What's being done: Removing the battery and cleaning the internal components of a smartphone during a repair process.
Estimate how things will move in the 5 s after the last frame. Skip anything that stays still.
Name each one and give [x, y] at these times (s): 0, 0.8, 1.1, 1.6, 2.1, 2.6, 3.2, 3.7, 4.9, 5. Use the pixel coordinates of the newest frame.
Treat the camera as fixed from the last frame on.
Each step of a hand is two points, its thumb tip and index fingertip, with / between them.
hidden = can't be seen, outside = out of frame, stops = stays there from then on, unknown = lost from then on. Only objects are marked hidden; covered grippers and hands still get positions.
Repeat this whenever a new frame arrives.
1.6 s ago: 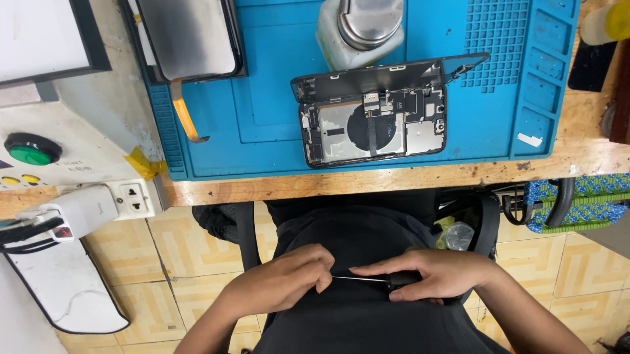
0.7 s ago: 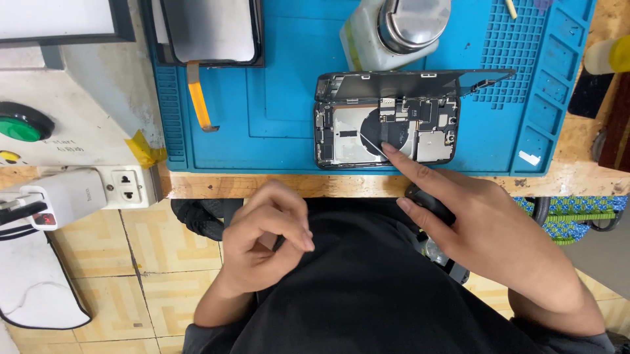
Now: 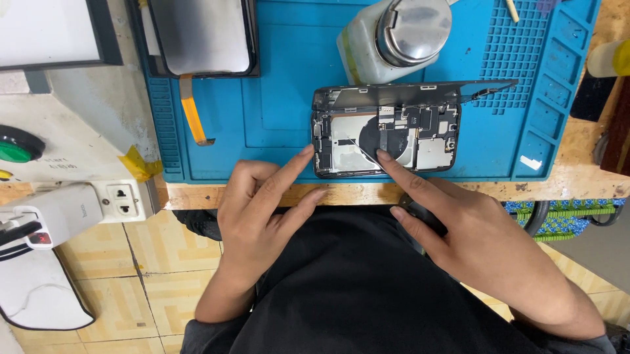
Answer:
black-handled tool with thin metal shaft: [419, 211] [412, 214] [412, 215] [411, 214] [409, 215] stops
right hand: [397, 223]/[380, 150] [392, 224]/[379, 151] [389, 226]/[376, 153] [388, 224]/[378, 151] stops

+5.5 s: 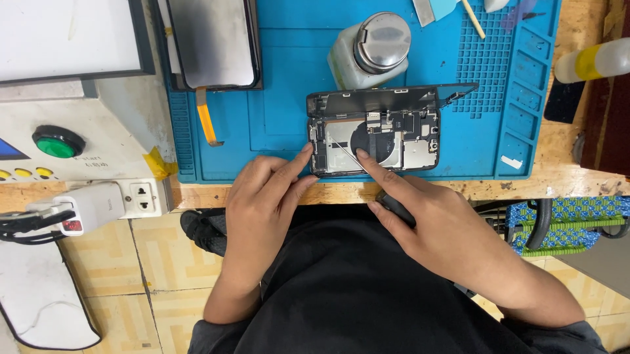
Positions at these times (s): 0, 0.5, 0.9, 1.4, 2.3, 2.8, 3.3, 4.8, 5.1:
black-handled tool with thin metal shaft: [394, 206] [393, 207] [392, 206] [393, 206] [387, 201] [390, 200] [390, 200] [396, 207] [426, 251]
left hand: [314, 177]/[308, 147] [314, 177]/[308, 147] [313, 177]/[309, 146] [314, 175]/[310, 145] [314, 174]/[311, 145] [316, 173]/[311, 144] [314, 173]/[310, 143] [314, 174]/[311, 144] [345, 217]/[351, 205]
right hand: [373, 212]/[359, 148] [372, 215]/[353, 152] [372, 213]/[356, 152] [373, 213]/[357, 152] [369, 207]/[360, 146] [372, 209]/[359, 145] [373, 210]/[360, 145] [377, 216]/[362, 151] [404, 264]/[370, 202]

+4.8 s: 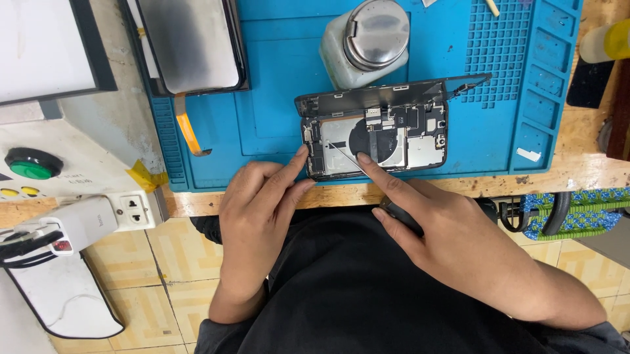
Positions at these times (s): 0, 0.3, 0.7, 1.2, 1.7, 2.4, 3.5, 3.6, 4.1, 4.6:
black-handled tool with thin metal shaft: [398, 213] [431, 261] [443, 304] [437, 302] [443, 300] [430, 198] [428, 200] stops
left hand: [309, 179]/[303, 149] [341, 230]/[347, 217] [376, 289]/[381, 291] [386, 290]/[375, 293] [346, 287]/[344, 286] [317, 175]/[299, 154] stops
right hand: [378, 223]/[360, 154] [408, 273]/[370, 209] [424, 318]/[386, 279] [424, 318]/[390, 284] [442, 314]/[395, 293] [421, 213]/[381, 159] [423, 215]/[383, 161] [423, 215]/[382, 162] [422, 215]/[381, 162] [417, 215]/[379, 160]

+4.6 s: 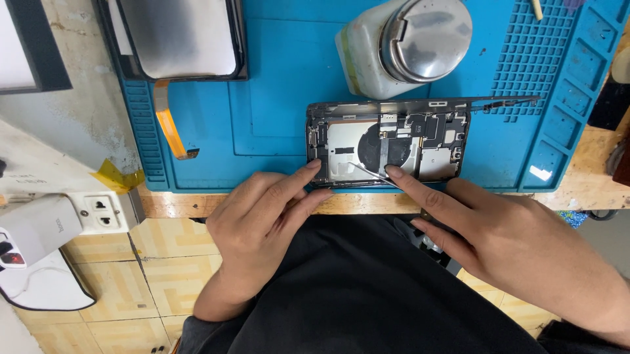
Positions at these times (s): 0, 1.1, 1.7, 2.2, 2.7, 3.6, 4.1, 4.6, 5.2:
black-handled tool with thin metal shaft: [440, 223] [433, 226] [430, 232] [430, 230] [437, 229] [456, 295] [451, 306] [449, 315] [464, 308]
left hand: [332, 188]/[312, 165] [332, 193]/[312, 168] [333, 194]/[319, 174] [332, 195]/[318, 173] [333, 197]/[317, 173] [386, 283]/[388, 282] [363, 301]/[357, 292] [361, 322]/[359, 326] [373, 313]/[364, 304]
right hand: [429, 235]/[395, 174] [420, 238]/[387, 175] [411, 240]/[383, 179] [411, 241]/[379, 179] [418, 244]/[380, 179] [435, 310]/[393, 263] [431, 328]/[383, 286] [438, 341]/[382, 309] [457, 324]/[390, 311]

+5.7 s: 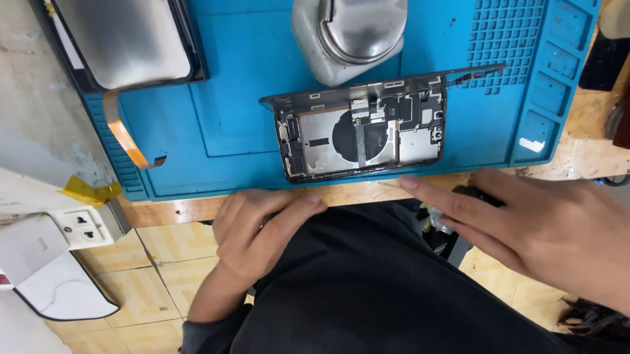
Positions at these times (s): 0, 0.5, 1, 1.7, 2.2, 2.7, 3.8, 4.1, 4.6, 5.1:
black-handled tool with thin metal shaft: [476, 199] [468, 185] [468, 183] [467, 180] [464, 180] [470, 179] [465, 184] [469, 181] [465, 184] [461, 185]
left hand: [314, 208]/[317, 200] [309, 181]/[297, 181] stops
right hand: [465, 233]/[413, 192] [453, 221]/[404, 173] [458, 220]/[402, 170] [457, 214]/[398, 164] [454, 213]/[398, 165] [462, 215]/[399, 162] [455, 218]/[401, 166] [459, 212]/[401, 162] [455, 215]/[398, 165] [450, 217]/[398, 167]

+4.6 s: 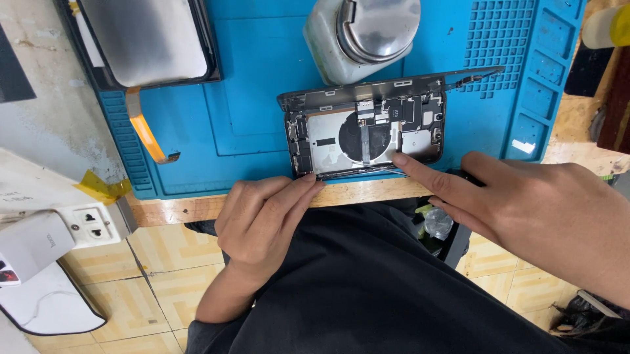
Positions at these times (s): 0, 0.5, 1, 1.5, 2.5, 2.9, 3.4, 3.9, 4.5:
black-handled tool with thin metal shaft: [466, 180] [462, 181] [459, 181] [456, 184] [454, 182] [453, 185] [452, 182] [449, 184] [426, 236]
left hand: [319, 179]/[309, 177] [321, 179]/[310, 176] [321, 179]/[309, 175] [320, 178]/[310, 177] [310, 180]/[295, 176] [314, 178]/[297, 173] [312, 176]/[299, 174] [315, 177]/[303, 174] [364, 244]/[358, 235]
right hand: [456, 210]/[402, 163] [451, 213]/[402, 164] [453, 211]/[402, 167] [445, 213]/[400, 167] [441, 218]/[398, 167] [456, 186]/[400, 156] [445, 196]/[401, 154] [439, 203]/[399, 155] [414, 270]/[368, 224]

